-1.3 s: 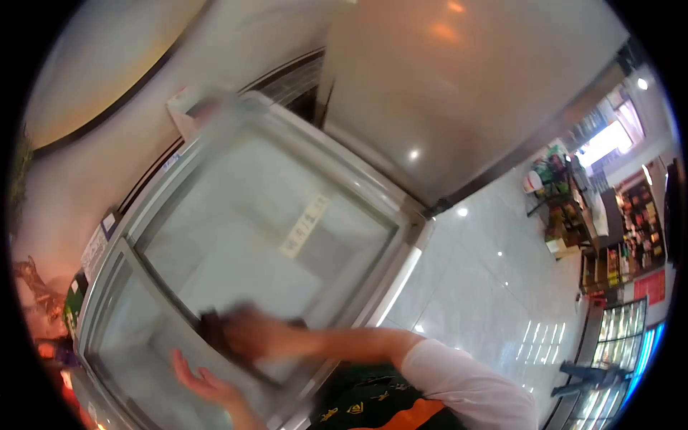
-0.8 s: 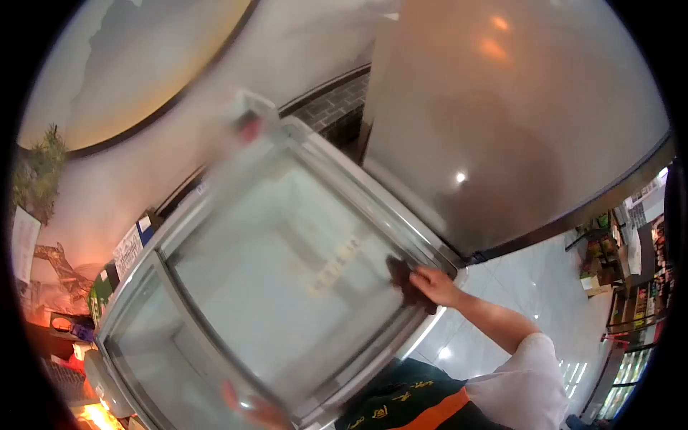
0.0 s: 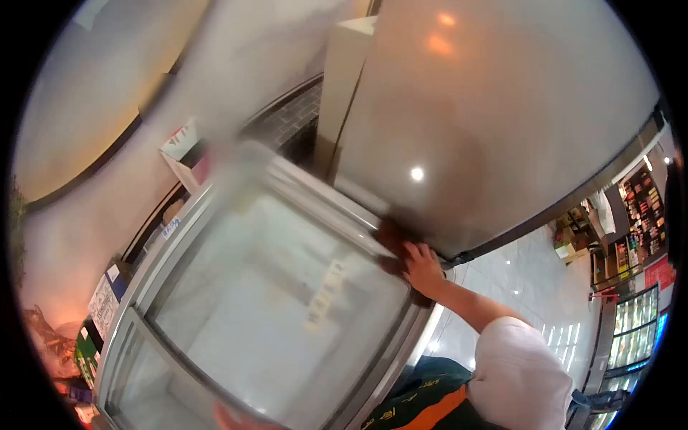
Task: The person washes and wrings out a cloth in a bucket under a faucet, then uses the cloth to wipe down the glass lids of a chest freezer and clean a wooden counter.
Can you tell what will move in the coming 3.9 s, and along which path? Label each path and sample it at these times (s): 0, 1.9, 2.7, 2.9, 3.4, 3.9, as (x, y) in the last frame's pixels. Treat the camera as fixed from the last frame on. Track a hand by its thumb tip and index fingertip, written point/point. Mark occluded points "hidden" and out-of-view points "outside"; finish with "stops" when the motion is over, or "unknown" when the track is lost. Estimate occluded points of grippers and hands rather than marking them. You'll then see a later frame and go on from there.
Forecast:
dark brown cloth: (400, 245) outside stops
sliding glass freezer lid: (151, 389) hidden outside outside outside outside

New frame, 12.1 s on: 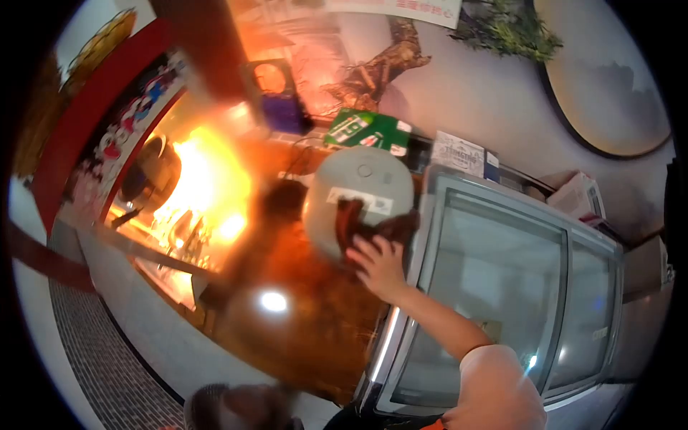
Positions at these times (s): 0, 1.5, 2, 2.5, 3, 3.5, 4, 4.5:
dark brown cloth: (371, 231) (249, 295) (242, 310) (236, 325) (229, 341) (232, 316) (167, 262) (199, 309)
right hand: (354, 288)/(347, 268) (256, 307)/(246, 294) unknown

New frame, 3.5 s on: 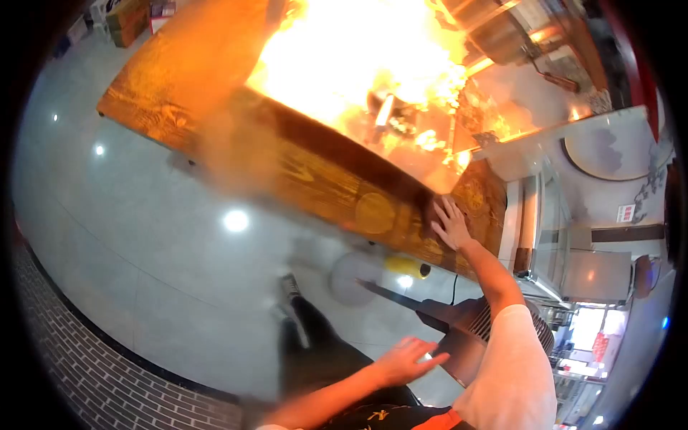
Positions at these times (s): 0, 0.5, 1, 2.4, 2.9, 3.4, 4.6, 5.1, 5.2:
dark brown cloth: (435, 215) (290, 127) (378, 212) (233, 41) (170, 71) (277, 14) (335, 4) outside outside
left hand: (428, 368)/(445, 356) (309, 337)/(307, 340) (286, 329)/(285, 315) (70, 85)/(77, 79) (128, 6)/(137, 3) outside outside unknown
right hand: (430, 226)/(433, 204) (277, 133)/(292, 116) (365, 221)/(370, 200) (231, 27)/(249, 23) (153, 76)/(166, 76) (276, 2)/(282, 8) (344, 7)/(350, 11) unknown

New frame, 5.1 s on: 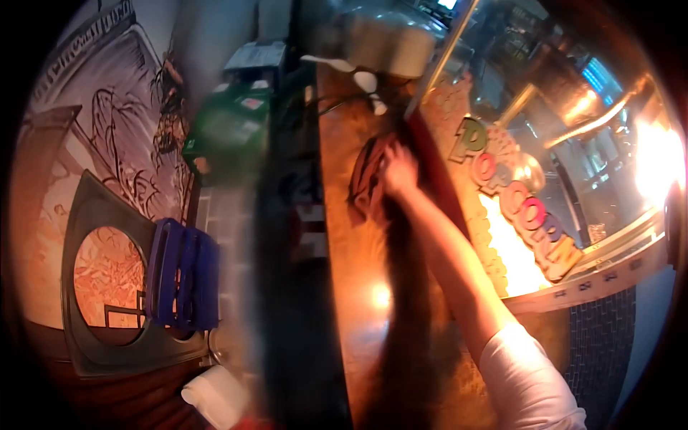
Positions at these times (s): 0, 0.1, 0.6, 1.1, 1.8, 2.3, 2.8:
dark brown cloth: (392, 371) (388, 379) (368, 416) (390, 364) (562, 346) outside (560, 357)

